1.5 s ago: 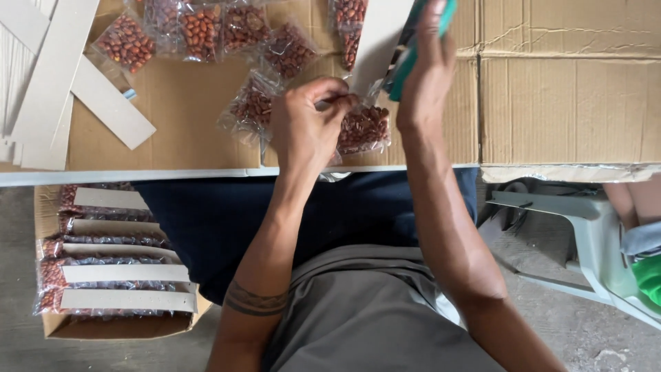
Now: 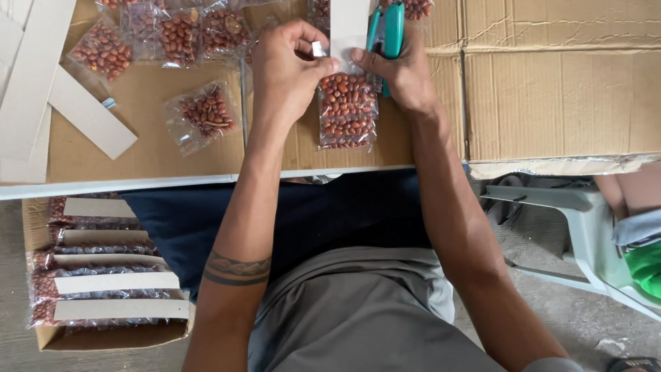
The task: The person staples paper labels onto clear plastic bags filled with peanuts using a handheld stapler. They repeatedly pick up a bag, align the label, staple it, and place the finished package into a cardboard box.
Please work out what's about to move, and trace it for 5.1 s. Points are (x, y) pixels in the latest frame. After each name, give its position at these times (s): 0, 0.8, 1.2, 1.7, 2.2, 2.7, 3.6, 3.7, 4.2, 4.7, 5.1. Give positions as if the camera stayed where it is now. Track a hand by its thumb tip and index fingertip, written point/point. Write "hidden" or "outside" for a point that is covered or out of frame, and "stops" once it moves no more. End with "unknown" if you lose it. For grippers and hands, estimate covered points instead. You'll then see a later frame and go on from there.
teal stapler: (390, 36) (381, 19) (383, 20) (380, 27) (386, 27) (375, 32) (384, 19) (382, 22) (385, 17) (388, 11) (400, 12)
label strip with peanut bags attached: (349, 36) (364, 37) (347, 25) (333, 28) (339, 35) (348, 39) (340, 25) (337, 25) (345, 8) (342, 21) (345, 17)
small bag of peanuts: (347, 122) (357, 123) (352, 127) (346, 131) (352, 137) (349, 137) (355, 134) (353, 136) (361, 138) (356, 139) (357, 143)
small bag of peanuts: (348, 93) (354, 99) (346, 98) (343, 117) (349, 121) (348, 123) (352, 119) (351, 121) (363, 123) (355, 124) (356, 129)
small bag of peanuts: (205, 112) (205, 112) (197, 119) (319, 97) (345, 88) (341, 90) (347, 91) (348, 92) (366, 106) (353, 106) (353, 109)
small bag of peanuts: hidden (263, 46) (263, 46) (263, 46) hidden hidden (258, 142) (281, 152) (357, 71) (349, 64) (349, 68)
left hand: (339, 65)/(327, 51) (347, 77)/(344, 73) (263, 162)/(214, 107) (309, 75)/(320, 68) (341, 55)/(321, 43) (343, 57)/(333, 54) (249, 153)/(257, 131) (281, 175)/(273, 138) (332, 87)/(349, 39) (332, 32)/(329, 20) (333, 35)/(329, 25)
right hand: (348, 55)/(360, 49) outside (347, 42)/(352, 11) (364, 19)/(361, 24) (348, 40)/(359, 29) outside (349, 37)/(363, 26) (350, 36)/(364, 27) (358, 27)/(355, 16) (354, 22)/(361, 16) outside/(376, 3)

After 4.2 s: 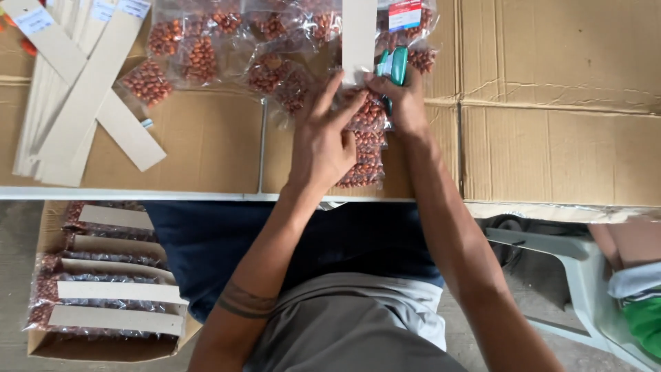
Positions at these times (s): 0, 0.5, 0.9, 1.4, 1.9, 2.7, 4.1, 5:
teal stapler: (393, 67) (396, 62) (405, 64) (389, 50) (413, 44) (411, 51) (414, 15) (430, 22)
label strip with peanut bags attached: (358, 57) (356, 67) (358, 64) (375, 70) (377, 62) (376, 37) (381, 43) (387, 38)
small bag of peanuts: (365, 167) (360, 168) (360, 171) (379, 166) (372, 163) (376, 158) (389, 152) (377, 157)
small bag of peanuts: (368, 154) (360, 155) (360, 158) (377, 153) (372, 150) (381, 143) (388, 140) (378, 144)
small bag of peanuts: (369, 138) (360, 138) (360, 141) (376, 137) (371, 135) (384, 124) (386, 124) (378, 127)
small bag of peanuts: (365, 110) (359, 103) (358, 106) (375, 111) (371, 105) (383, 103) (384, 107) (380, 111)
small bag of peanuts: (266, 72) (266, 72) (266, 72) (266, 72) (270, 122) (368, 51) (383, 74) (381, 97)
small bag of peanuts: (296, 91) (296, 91) (296, 91) (296, 91) (302, 119) (307, 87) (307, 87) (392, 42)
left hand: (343, 121)/(360, 83) (346, 76)/(344, 65) (347, 78)/(344, 70) (360, 86)/(360, 81) (295, 201)/(289, 155) (374, 94)/(369, 86) (363, 80)/(356, 58) (371, 42)/(362, 45)
right hand: (369, 73)/(367, 64) (366, 69)/(372, 64) (392, 52)/(385, 55) outside (382, 51)/(387, 39) (388, 53)/(397, 50) (397, 8)/(396, 16) (394, 30)/(404, 27)

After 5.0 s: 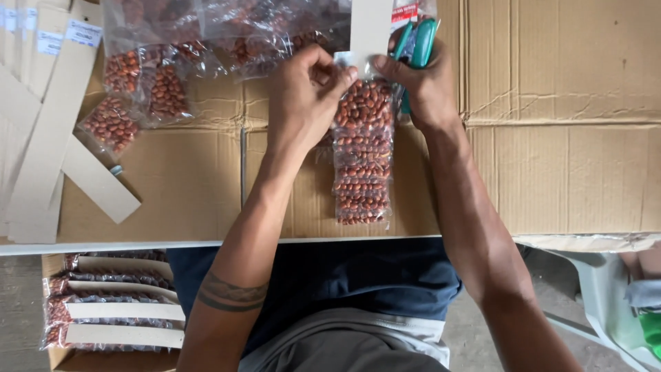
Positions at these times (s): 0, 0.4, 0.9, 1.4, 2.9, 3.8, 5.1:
teal stapler: (417, 50) (423, 51) (405, 41) (396, 41) (356, 273) (258, 298) (381, 225)
label strip with peanut bags attached: (368, 67) (367, 68) (373, 71) (350, 69) (324, 127) stops
small bag of peanuts: (362, 205) (363, 205) (387, 203) (354, 198) hidden (335, 244) (335, 244)
small bag of peanuts: (362, 189) (363, 190) (383, 187) (355, 178) hidden (327, 229) (327, 229)
small bag of peanuts: (362, 170) (363, 172) (381, 168) (358, 159) hidden (332, 206) (332, 206)
small bag of peanuts: (364, 153) (364, 156) (381, 151) (361, 141) hidden (335, 181) (335, 181)
small bag of peanuts: (364, 138) (365, 140) (379, 132) (358, 124) hidden (333, 165) (333, 165)
small bag of peanuts: (364, 103) (363, 103) (367, 104) (342, 102) (331, 144) stops
white cardboard label strip: (54, 119) (54, 119) (54, 119) (54, 119) (54, 119) (31, 72) (49, 60)
left hand: (349, 73)/(339, 78) (355, 69)/(350, 64) (359, 80)/(359, 77) (274, 68)/(228, 2) outside/(327, 364) (21, 184)/outside (343, 270)/(350, 262)
right hand: (374, 61)/(387, 54) (400, 37)/(407, 40) outside/(407, 7) (361, 49)/(373, 44) (342, 241)/(337, 203) (259, 300)/(249, 284) (391, 243)/(392, 219)

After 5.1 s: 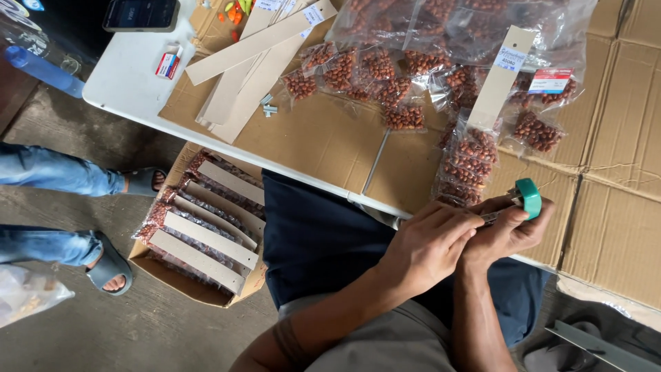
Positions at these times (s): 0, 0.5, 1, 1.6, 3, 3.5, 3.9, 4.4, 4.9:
teal stapler: (516, 202) (529, 204) outside (538, 112) (571, 116) (592, 100) (639, 104) (568, 93) (564, 97)
label strip with peanut bags attached: (479, 126) (479, 126) (479, 126) (506, 108) (535, 109) (548, 104) (555, 100) (522, 104) (519, 109)
small bag of peanuts: (452, 218) (452, 218) (452, 218) (454, 207) (480, 210) (487, 204) (495, 200) (488, 219) (480, 219)
small bag of peanuts: (454, 196) (454, 196) (454, 196) (465, 188) (492, 192) (499, 184) (506, 182) (492, 201) (487, 201)
small bag of peanuts: (460, 186) (460, 186) (460, 186) (469, 177) (493, 185) (499, 177) (506, 177) (494, 192) (488, 192)
small bag of peanuts: (465, 173) (465, 173) (465, 173) (474, 165) (496, 172) (503, 165) (510, 166) (496, 182) (490, 181)
small bag of peanuts: (470, 159) (470, 159) (470, 159) (483, 151) (506, 156) (516, 148) (523, 149) (501, 166) (496, 168)
small bag of peanuts: (475, 145) (475, 145) (475, 145) (491, 135) (511, 145) (523, 139) (531, 139) (507, 154) (501, 155)
small bag of peanuts: (405, 118) (405, 118) (438, 112) (479, 104) (527, 123) (539, 119) (547, 120) (517, 129) (513, 130)
small bag of peanuts: (393, 91) (393, 91) (393, 91) (393, 91) (393, 91) (393, 91) (393, 91) (416, 122) (379, 169)
small bag of peanuts: hidden hidden hidden hidden (404, 86) (404, 86) (404, 86) (396, 90) (397, 132)
left hand: (470, 227)/(481, 221) (469, 234)/(477, 229) (443, 122)/(445, 111) (485, 98)/(483, 97) (523, 101)/(525, 91) (532, 98)/(531, 95) (541, 95)/(541, 91) (452, 129)/(439, 94) (382, 164)/(396, 149)
right hand: (526, 214)/(513, 213) (541, 213)/(525, 202) outside (496, 109)/(510, 102) (552, 102)/(552, 109) (660, 72)/(624, 67) outside (526, 97)/(538, 76) (528, 100)/(537, 96)

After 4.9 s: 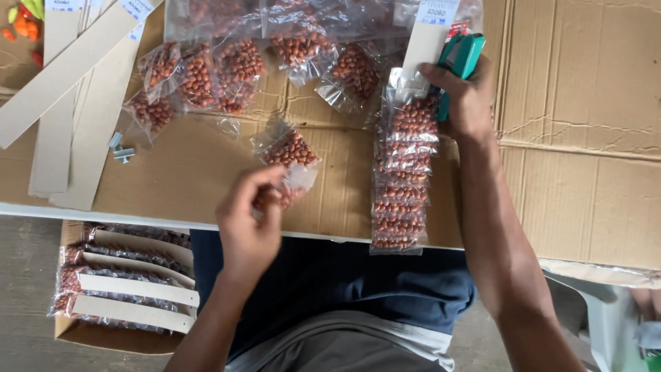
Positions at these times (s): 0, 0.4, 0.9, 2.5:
teal stapler: (461, 64) (465, 68) (472, 61) (445, 59)
label strip with peanut bags attached: (413, 93) (416, 99) (419, 91) (420, 105)
small bag of peanuts: (412, 118) (415, 122) (412, 131) (419, 131)
small bag of peanuts: (281, 192) (357, 148) (421, 101) (423, 106)
left hand: (274, 197)/(285, 175) (348, 125)/(344, 119) (411, 63)/(401, 53) (415, 81)/(414, 76)
right hand: (424, 74)/(433, 67) (438, 61)/(439, 63) (429, 62)/(437, 61) (413, 20)/(415, 19)

